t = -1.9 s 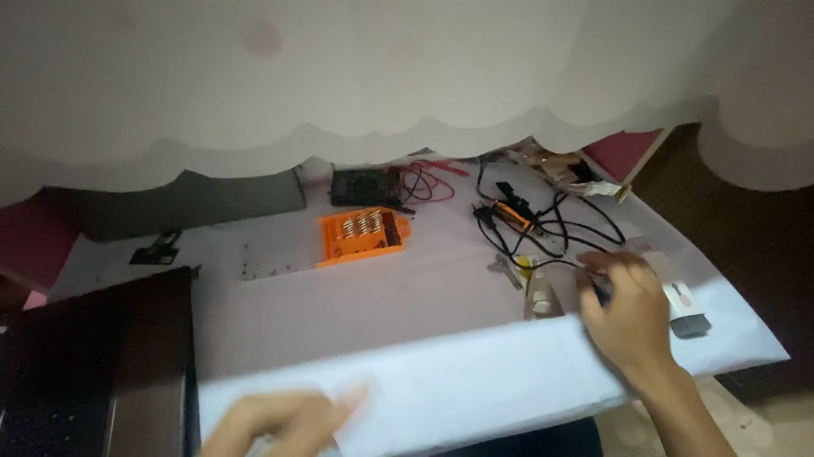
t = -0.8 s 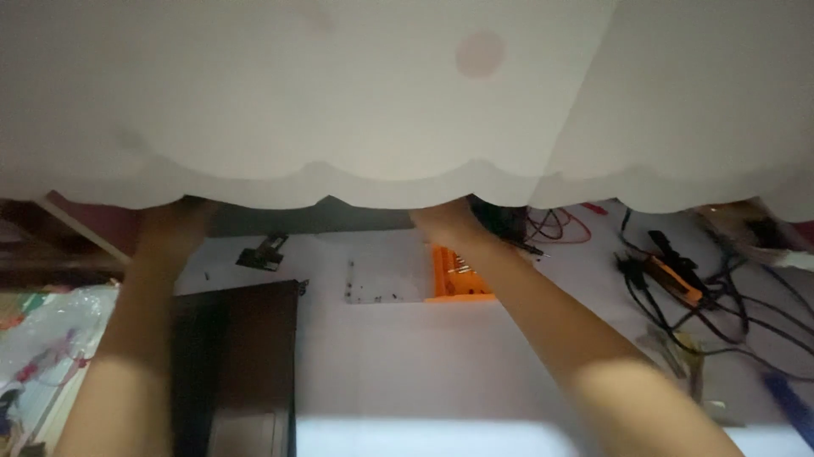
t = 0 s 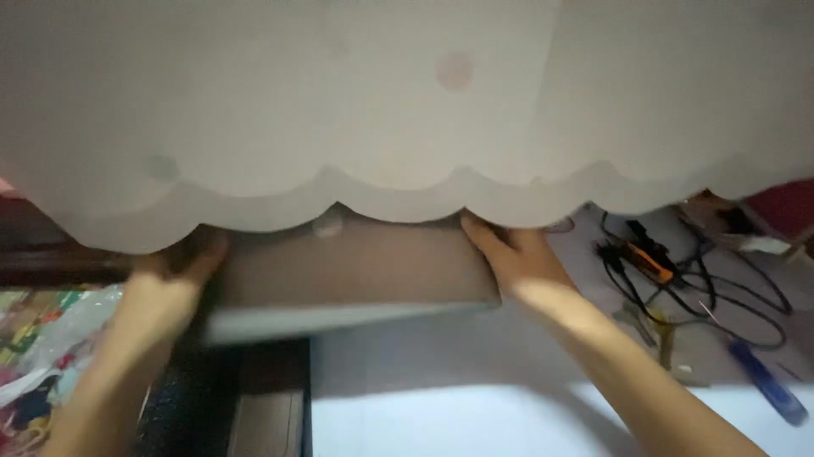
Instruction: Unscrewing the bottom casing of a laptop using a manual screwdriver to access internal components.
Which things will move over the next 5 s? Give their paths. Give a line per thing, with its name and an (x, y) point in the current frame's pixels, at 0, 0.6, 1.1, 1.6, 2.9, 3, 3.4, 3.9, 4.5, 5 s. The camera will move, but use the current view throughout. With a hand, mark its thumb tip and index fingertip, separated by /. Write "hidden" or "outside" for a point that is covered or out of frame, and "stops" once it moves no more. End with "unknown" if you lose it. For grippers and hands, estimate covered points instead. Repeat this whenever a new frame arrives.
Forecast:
silver-grey Dell laptop: (350, 273) (525, 425) outside (549, 452) (499, 411) (499, 406) (505, 412) (497, 441) stops
blue-handled screwdriver: (758, 371) (758, 371) (758, 371) (758, 371) (758, 371) (758, 371) (807, 400) (704, 419) (521, 447) outside
left hand: (220, 250)/(201, 221) (382, 448)/(310, 363) (403, 450)/(382, 387) outside/(369, 421) outside/(427, 456) outside/(428, 454) outside/(445, 451) outside/(457, 453) outside outside
right hand: (466, 222)/(454, 220) (693, 436)/(664, 385) (670, 413)/(661, 355) (654, 417)/(651, 364) (797, 388)/(799, 359) (792, 401)/(807, 375) outside outside/(725, 417) outside/(509, 445) outside

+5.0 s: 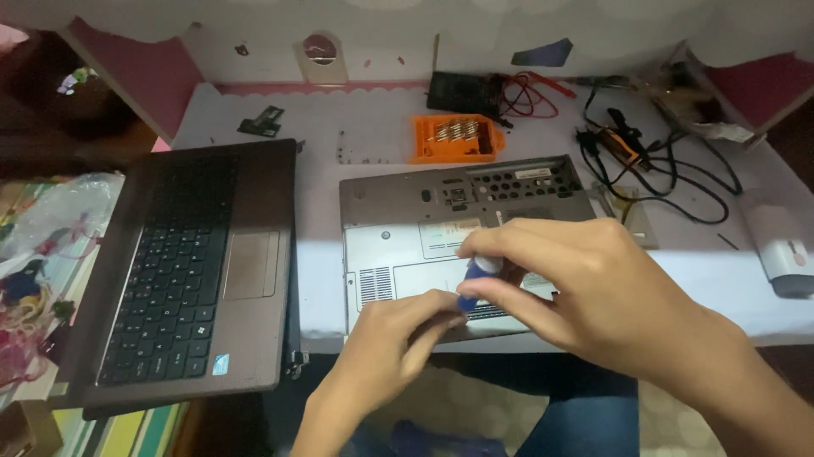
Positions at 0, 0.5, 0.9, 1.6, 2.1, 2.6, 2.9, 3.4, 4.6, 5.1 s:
blue-handled screwdriver: (477, 279) (465, 309) (461, 312) (456, 316) (465, 307) (474, 298) (482, 298) (495, 277) (493, 195) (496, 189)
left hand: (454, 324)/(468, 314) (462, 328)/(471, 323) (459, 327)/(444, 331) (464, 329)/(467, 323) (476, 327)/(465, 325) (477, 332)/(468, 326) (474, 331)/(473, 326) (474, 329)/(480, 305) (350, 119)/(355, 114) (362, 116)/(365, 117)
right hand: (468, 293)/(461, 250) (476, 310)/(494, 312) (461, 321)/(497, 300) (507, 311)/(494, 319) (491, 308)/(492, 323) (473, 323)/(472, 304) (470, 337)/(448, 287) (487, 305)/(471, 274) (491, 141)/(487, 136) (493, 133)/(484, 135)

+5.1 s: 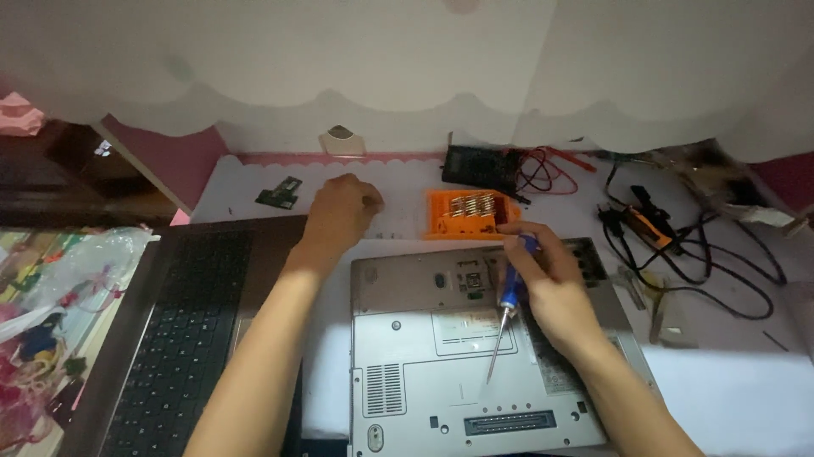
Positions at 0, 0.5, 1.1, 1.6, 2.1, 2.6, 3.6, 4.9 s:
blue-handled screwdriver: (511, 289) (541, 284) (514, 311) (503, 329) (369, 419) (341, 433) outside hidden
left hand: (374, 200)/(378, 199) (364, 216)/(376, 208) (284, 429)/(294, 397) (284, 419)/(303, 391) outside outside outside outside
right hand: (508, 237)/(498, 235) (517, 240)/(512, 246) (496, 281)/(497, 283) (484, 311)/(485, 319) (317, 422)/(355, 446) (288, 447)/outside outside outside

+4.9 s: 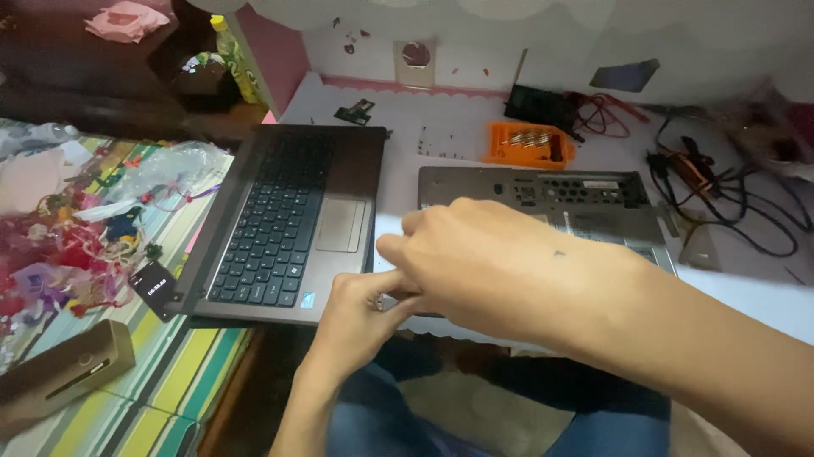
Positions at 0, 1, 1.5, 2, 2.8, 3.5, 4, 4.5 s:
blue-handled screwdriver: hidden hidden hidden (434, 248) (543, 287) (446, 294) (442, 302) (432, 302)
left hand: (426, 299)/(419, 304) (428, 299)/(430, 303) (432, 302)/(426, 300) (432, 294)/(429, 287) (411, 307)/(418, 306) (392, 301)/(397, 297) (391, 309)/(395, 301) (396, 311)/(400, 303)
right hand: (434, 287)/(431, 283) (455, 283)/(435, 286) (459, 279)/(450, 292) (417, 278)/(417, 235) (524, 275)/(531, 278) (425, 313)/(433, 304) (427, 312)/(426, 306) (443, 308)/(423, 300)

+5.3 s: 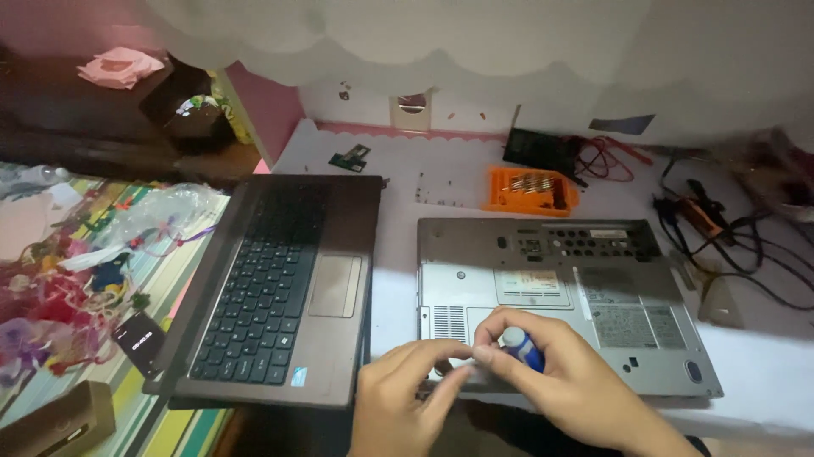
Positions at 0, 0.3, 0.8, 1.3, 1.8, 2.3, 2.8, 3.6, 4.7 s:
blue-handled screwdriver: (521, 352) (544, 327) (583, 303) (657, 321) (658, 331) (674, 360) (745, 319) (762, 367) (729, 361)
left hand: (476, 368)/(473, 348) (490, 331)/(493, 317) (473, 249)/(472, 244) (443, 171)/(443, 173) (435, 175)/(442, 184) (479, 261)/(486, 252) (571, 340)/(583, 328) (486, 327)/(498, 318) (511, 337)/(522, 323)
right hand: (473, 346)/(480, 364) (492, 315)/(493, 339) (547, 294)/(512, 289) (633, 299)/(598, 291) (644, 292)/(607, 289) (685, 288)/(661, 326) (710, 277)/(709, 323) (808, 305)/(780, 338) (695, 340)/(711, 349)

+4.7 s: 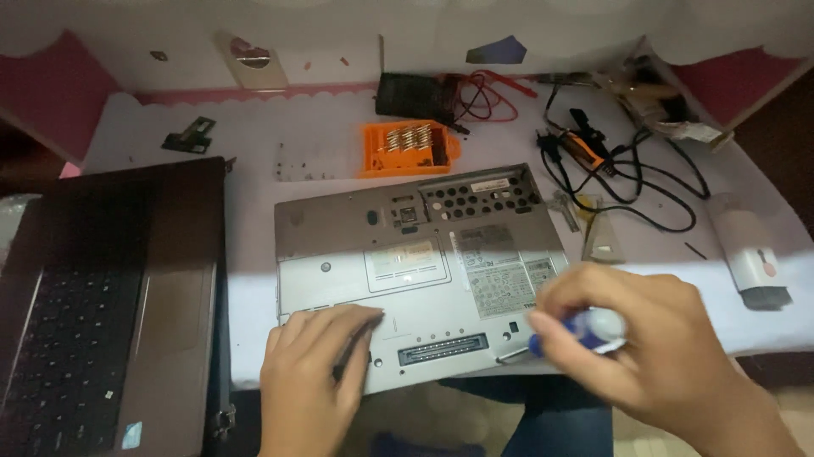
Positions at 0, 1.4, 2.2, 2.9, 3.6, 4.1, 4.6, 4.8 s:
blue-handled screwdriver: (572, 335) hidden (552, 352) (604, 325) (537, 292) (593, 287) (739, 292) (717, 285)
left hand: (369, 335)/(381, 316) (532, 391)/(541, 381) (542, 385)/(516, 386) (512, 398)/(506, 341) (295, 138)/(289, 127) (303, 129)/(305, 124) (656, 345)/(667, 326) (657, 342)/(661, 343)
right hand: (538, 317)/(557, 323) (666, 401)/(569, 416) (526, 387)/(558, 360) (594, 340)/(601, 320) (549, 302)/(555, 279) (624, 276)/(603, 265) (740, 272)/(731, 274) (714, 273)/(707, 271)

